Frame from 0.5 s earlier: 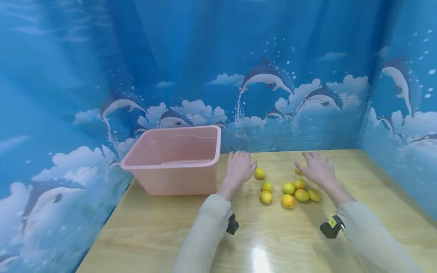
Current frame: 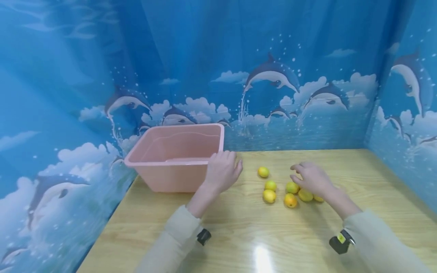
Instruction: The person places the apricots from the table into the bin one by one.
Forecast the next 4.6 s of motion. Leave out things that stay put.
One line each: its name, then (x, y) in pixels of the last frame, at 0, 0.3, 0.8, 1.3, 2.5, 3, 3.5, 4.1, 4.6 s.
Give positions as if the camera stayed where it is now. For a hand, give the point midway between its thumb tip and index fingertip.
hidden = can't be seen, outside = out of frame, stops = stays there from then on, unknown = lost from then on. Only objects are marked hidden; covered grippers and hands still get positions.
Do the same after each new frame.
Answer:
small yellow-green apricot: (270, 186) (270, 186) (270, 186) (270, 186) (274, 175) (269, 167) (256, 156) (235, 145) (215, 144)
left hand: (237, 161) (213, 157) (183, 162) (171, 166) (174, 166) (176, 168) unknown
right hand: (291, 174) (284, 181) (275, 181) (272, 184) (274, 176) (269, 169) (256, 157) (234, 146) (215, 146)

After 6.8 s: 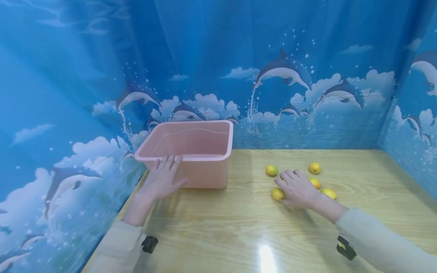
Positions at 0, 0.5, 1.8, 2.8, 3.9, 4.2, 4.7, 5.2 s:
yellow apricot: (278, 194) (278, 195) (273, 186) (259, 162) (222, 143) (220, 154) stops
right hand: (278, 192) (279, 195) (271, 187) (257, 166) (220, 144) (215, 144) (234, 148) (271, 164)

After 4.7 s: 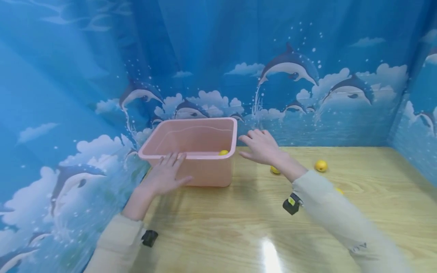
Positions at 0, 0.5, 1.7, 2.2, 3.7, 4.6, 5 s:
greenish apricot: (306, 186) (306, 186) (306, 185) (306, 180) (265, 156) (233, 139) (220, 140)
right hand: (238, 147) (276, 162) (305, 186) (304, 181) (262, 158) (230, 141) (219, 142)

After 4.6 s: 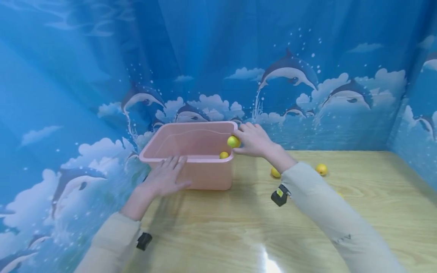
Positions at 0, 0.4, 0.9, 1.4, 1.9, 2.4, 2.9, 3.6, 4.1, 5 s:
greenish apricot: (234, 142) (221, 143) hidden hidden hidden hidden hidden hidden hidden hidden
right hand: (231, 144) (219, 145) (214, 146) (228, 150) (255, 161) (277, 168) (293, 181) (304, 198) (305, 203) (300, 199)

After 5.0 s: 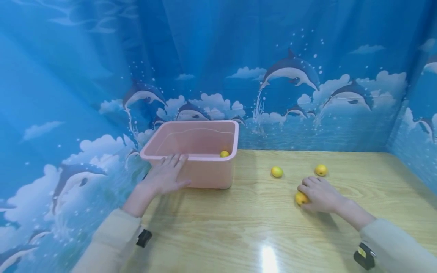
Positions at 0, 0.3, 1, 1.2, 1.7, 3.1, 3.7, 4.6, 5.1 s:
orange apricot: (302, 198) (299, 192) (290, 171) (287, 166) (279, 159) (231, 141) (230, 146) (227, 154) (227, 154)
right hand: (300, 199) (298, 194) (288, 173) (285, 169) (277, 162) (230, 143) (220, 146) (255, 151) (268, 159)

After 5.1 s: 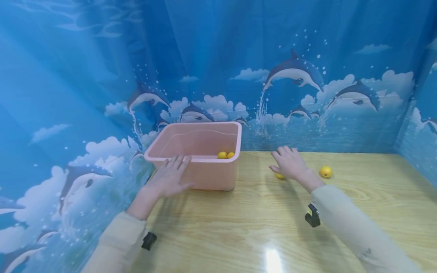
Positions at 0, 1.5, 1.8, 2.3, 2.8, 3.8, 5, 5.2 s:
yellow apricot with green tinge: (280, 174) (280, 171) (279, 167) (273, 161) (268, 157) (248, 146) hidden hidden
right hand: (271, 161) (280, 172) (279, 169) (272, 163) (266, 159) (245, 148) (222, 146) (225, 145)

